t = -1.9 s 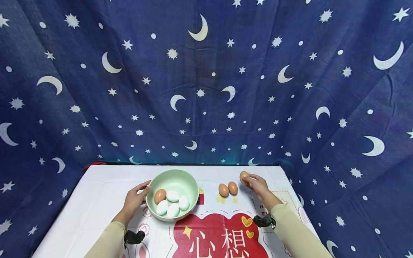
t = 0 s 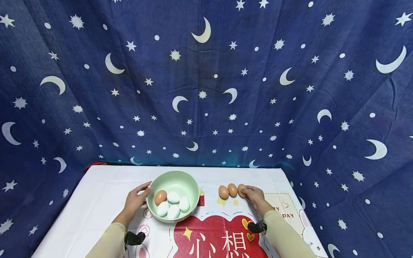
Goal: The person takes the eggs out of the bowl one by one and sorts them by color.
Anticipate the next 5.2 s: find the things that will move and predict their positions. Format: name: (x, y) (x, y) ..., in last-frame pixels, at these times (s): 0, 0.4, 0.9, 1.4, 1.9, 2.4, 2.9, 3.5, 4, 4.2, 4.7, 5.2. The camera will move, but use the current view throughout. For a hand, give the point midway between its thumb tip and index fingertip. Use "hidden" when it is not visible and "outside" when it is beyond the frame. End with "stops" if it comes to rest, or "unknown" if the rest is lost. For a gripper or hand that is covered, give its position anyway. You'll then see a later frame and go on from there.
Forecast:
right hand: (246, 190) (246, 189) (247, 189) (250, 186) (237, 173) (207, 171) (179, 181) (166, 190) (163, 191) (164, 193) (161, 198) (161, 197)

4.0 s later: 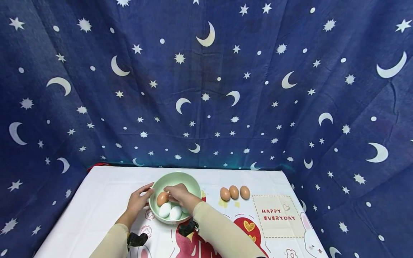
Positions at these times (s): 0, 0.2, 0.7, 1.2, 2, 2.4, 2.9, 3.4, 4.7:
brown egg: (163, 199) (162, 199) (162, 199) (161, 199) (160, 199) (160, 199) (160, 198) (162, 195) (170, 204)
right hand: (165, 192) (167, 194) (163, 199) (163, 198) (162, 198) (162, 198) (161, 198) (162, 195) (171, 203)

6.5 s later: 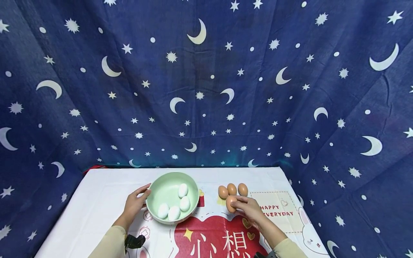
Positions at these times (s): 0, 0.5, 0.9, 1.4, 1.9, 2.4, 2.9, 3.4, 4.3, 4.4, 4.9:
brown egg: (231, 204) (253, 192) (255, 190) (254, 192) (253, 191) (253, 190) (252, 191) (256, 190) stops
right hand: (233, 201) (254, 191) (258, 188) (258, 190) (257, 189) (257, 188) (257, 188) (260, 183) (206, 176) (198, 178) (185, 183)

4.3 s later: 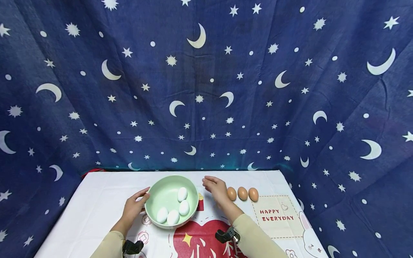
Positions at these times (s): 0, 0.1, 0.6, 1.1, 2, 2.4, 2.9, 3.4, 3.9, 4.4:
white egg: (182, 193) (182, 193) (182, 193) (181, 192) (180, 192) (179, 191) (178, 192) (178, 197) (183, 203) (199, 209)
right hand: (205, 180) (198, 182) (184, 187) (181, 192) (179, 192) (178, 192) (177, 192) (179, 197) (184, 202) (201, 208)

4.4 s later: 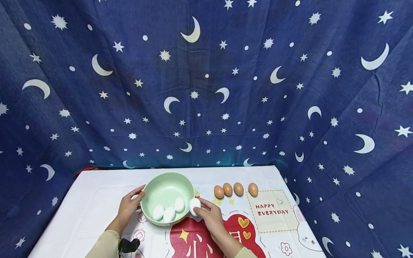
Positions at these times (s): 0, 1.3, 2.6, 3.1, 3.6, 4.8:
white egg: (195, 206) (224, 208) stops
right hand: (197, 205) (226, 207) (226, 206) (228, 205) (212, 195) unknown

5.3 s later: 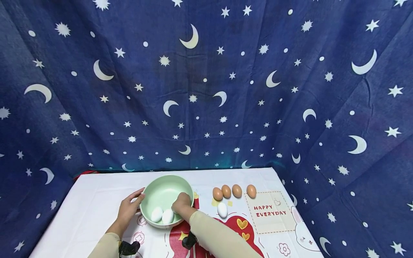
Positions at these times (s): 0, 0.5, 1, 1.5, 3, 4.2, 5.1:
white egg: hidden (174, 203) (172, 202) (172, 198) (183, 211) (237, 208) (233, 208)

